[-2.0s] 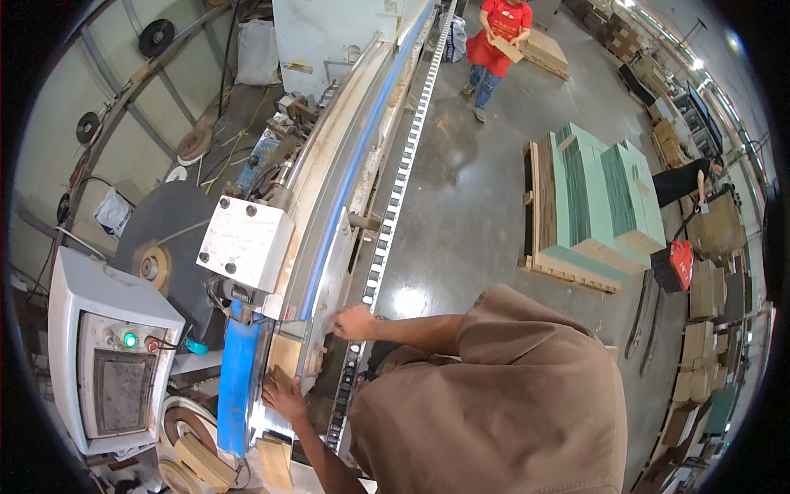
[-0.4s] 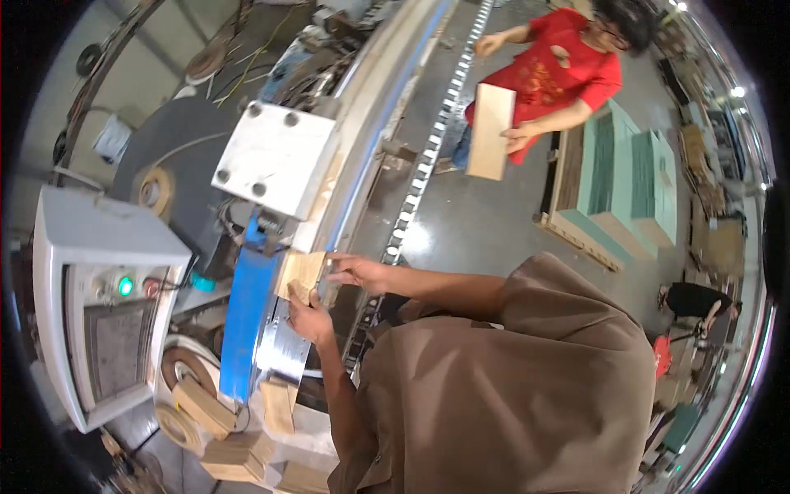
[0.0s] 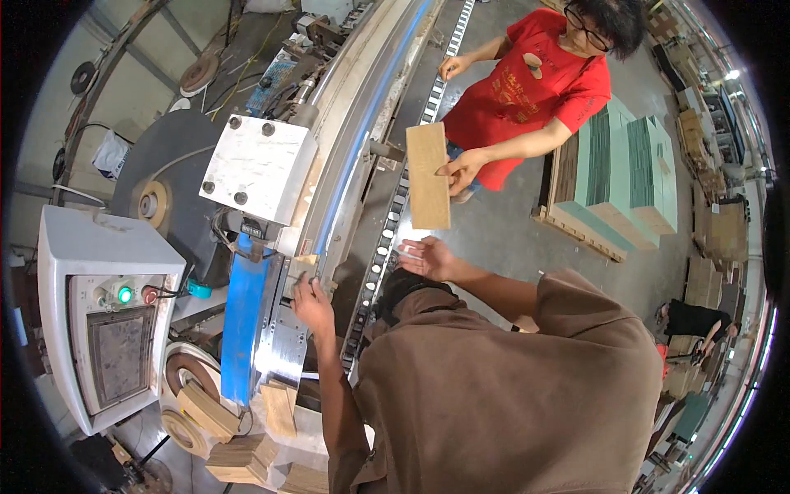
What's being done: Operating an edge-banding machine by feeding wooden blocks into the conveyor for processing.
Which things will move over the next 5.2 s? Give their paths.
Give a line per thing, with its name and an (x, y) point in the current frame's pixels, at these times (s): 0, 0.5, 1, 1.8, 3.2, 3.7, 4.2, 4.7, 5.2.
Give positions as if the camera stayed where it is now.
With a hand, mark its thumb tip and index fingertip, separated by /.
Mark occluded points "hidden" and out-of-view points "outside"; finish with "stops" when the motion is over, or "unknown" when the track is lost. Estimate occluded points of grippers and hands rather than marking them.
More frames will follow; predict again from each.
light wooden board: (428, 175) (406, 204) (359, 273) (297, 297) (315, 246) hidden hidden hidden hidden
light wooden board: (279, 410) (279, 410) (279, 410) (279, 410) (279, 410) (273, 401) (277, 392) (290, 295) (288, 297)
left hand: (317, 280)/(304, 272) (390, 255)/(388, 250) (346, 316)/(341, 311) (303, 332)/(279, 336) (319, 271)/(299, 258) (289, 390)/(272, 395) (298, 396)/(266, 388) (310, 299)/(284, 286) (306, 319)/(284, 312)
right hand: (418, 234)/(400, 242) (397, 249)/(388, 240) (359, 257)/(362, 251) (307, 302)/(314, 288) (344, 276)/(333, 265) (359, 260)/(361, 256) (357, 267)/(359, 261) (329, 274)/(328, 272) (310, 293)/(304, 290)

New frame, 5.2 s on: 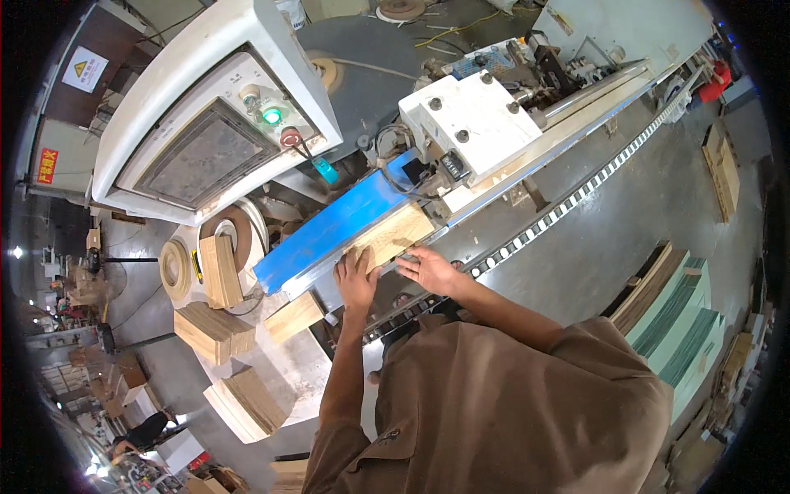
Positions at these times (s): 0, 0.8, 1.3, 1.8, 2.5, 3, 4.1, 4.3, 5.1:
light wooden board: (390, 238) (413, 222) hidden hidden hidden hidden hidden hidden hidden
light wooden board: (293, 317) (293, 317) (293, 317) (311, 305) (382, 241) (390, 238) hidden hidden hidden
left hand: (381, 266)/(368, 246) (421, 241)/(411, 217) (364, 281)/(354, 271) (321, 319)/(303, 291) (396, 256)/(387, 236) (385, 266)/(379, 244) (380, 267)/(371, 255) (372, 308)/(363, 303) (304, 414)/(306, 409)
right hand: (409, 249)/(401, 243) (447, 253)/(446, 233) (467, 253)/(467, 244) (466, 253)/(466, 246) (424, 247)/(416, 245) (423, 248)/(415, 240) (462, 254)/(461, 246) (464, 254)/(463, 249) (352, 312)/(350, 303)

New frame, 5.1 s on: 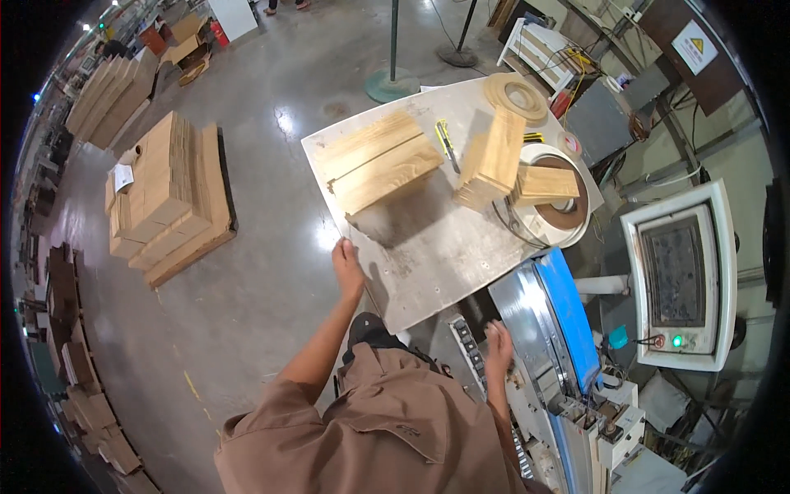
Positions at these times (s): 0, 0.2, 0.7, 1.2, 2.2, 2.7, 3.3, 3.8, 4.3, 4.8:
stack of wooden boards: (388, 179) (386, 178) (396, 188) (407, 187) (434, 218) (455, 258) (481, 287) stops
light wooden board: hidden hidden hidden hidden hidden hidden (468, 260) (528, 353) (539, 351) (543, 360)
left hand: (351, 242)/(348, 237) (329, 209)/(340, 206) (339, 223)/(352, 219) (352, 205)/(367, 208) (407, 245)/(418, 251) (431, 289)/(438, 294) (440, 258)/(489, 242) (510, 354)/(543, 341) (519, 349)/(539, 336) (518, 351)/(539, 330)
right hand: (494, 332)/(494, 324) (436, 278)/(438, 268) (411, 239)/(406, 241) (422, 223)/(404, 218) (463, 235)/(439, 238) (494, 270)/(472, 273) (499, 359)/(491, 348) (507, 392)/(501, 382) (534, 373)/(530, 362) (535, 388)/(537, 377)

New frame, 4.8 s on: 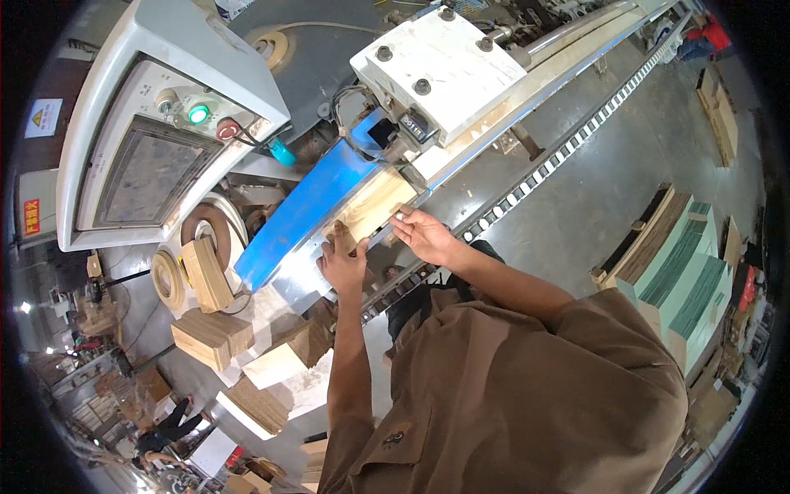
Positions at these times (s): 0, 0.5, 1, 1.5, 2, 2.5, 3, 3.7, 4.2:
light wooden board: (370, 206) (394, 184) hidden hidden hidden hidden hidden hidden hidden
light wooden board: hidden hidden (273, 369) (301, 303) (363, 215) (364, 213) (360, 214) (377, 203) (407, 178)
left hand: (366, 241)/(335, 223) (403, 205)/(376, 186) (287, 370)/(253, 337) (315, 324)/(282, 299) (369, 237)/(346, 223) (354, 248)/(345, 232) (347, 250)/(339, 233) (377, 220)/(369, 198) (382, 213)/(369, 197)
right hand: (403, 219)/(394, 207) (434, 213)/(427, 199) (443, 222)/(446, 217) (438, 228)/(439, 220) (423, 223)/(422, 210) (395, 228)/(395, 225) (373, 256)/(366, 251) (399, 212)/(398, 190) (445, 222)/(442, 210)

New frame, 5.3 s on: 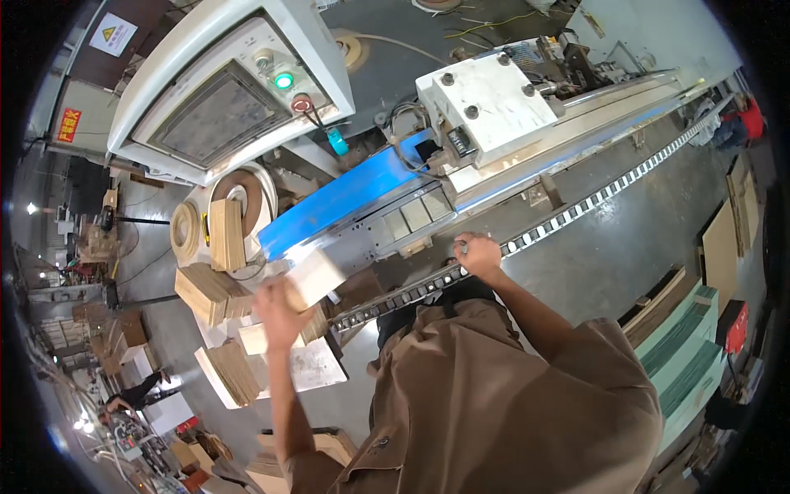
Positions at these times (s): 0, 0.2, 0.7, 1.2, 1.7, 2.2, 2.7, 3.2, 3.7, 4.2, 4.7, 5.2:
light wooden board: (304, 284) (380, 240) (390, 219) (392, 220) (416, 208) (435, 199) hidden hidden hidden hidden hidden hidden
light wooden board: hidden hidden hidden hidden hidden hidden (274, 337) (337, 269) (398, 215) (404, 213) (427, 202) hidden
left hand: (313, 309)/(282, 276) (384, 262)/(361, 230) (392, 241)/(381, 219) (380, 248)/(379, 225) (411, 234)/(410, 211) (424, 219)/(414, 201) (287, 352)/(263, 313) (344, 288)/(327, 253) (401, 236)/(394, 213) (405, 236)/(400, 213) (438, 218)/(427, 197) (308, 290)/(291, 270)
right hand: (457, 244)/(461, 238) (456, 234)/(458, 225) (413, 235)/(410, 232) (416, 242)/(411, 226) (446, 234)/(445, 216) (471, 245)/(468, 233) (472, 242)/(474, 239) (470, 244)/(471, 239) (424, 238)/(419, 232) (430, 239)/(426, 225) (460, 244)/(454, 228) (467, 242)/(470, 238)

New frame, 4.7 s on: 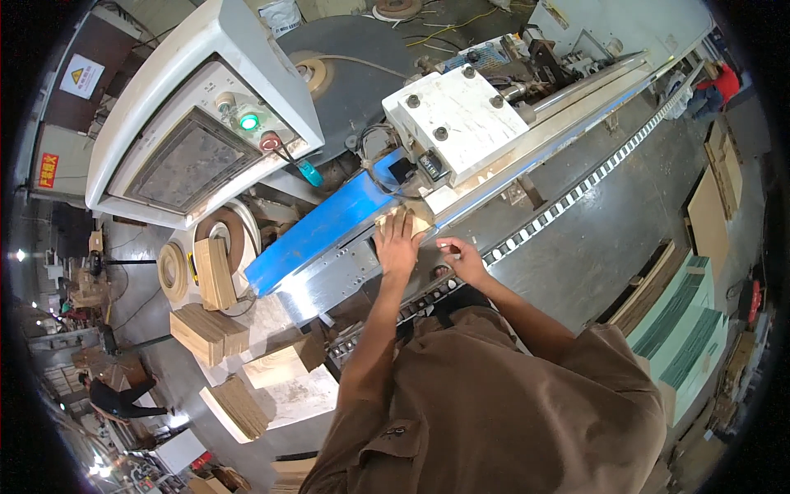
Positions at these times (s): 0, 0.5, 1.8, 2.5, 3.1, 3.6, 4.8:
light wooden board: hidden (272, 366) (380, 236) (383, 235) (415, 223) hidden hidden
light wooden board: hidden hidden hidden hidden hidden (275, 366) (293, 320)
left hand: (420, 234)/(407, 214) (300, 321)/(281, 303) (385, 255)/(373, 235) (364, 265)/(367, 245) (414, 234)/(405, 214) (307, 340)/(279, 316) (316, 331)/(285, 305)
right hand: (445, 256)/(437, 241) (452, 253)/(455, 248) (407, 252)/(402, 242) (397, 257)/(404, 236) (441, 259)/(434, 247) (440, 259)/(438, 255) (437, 262)/(435, 258)

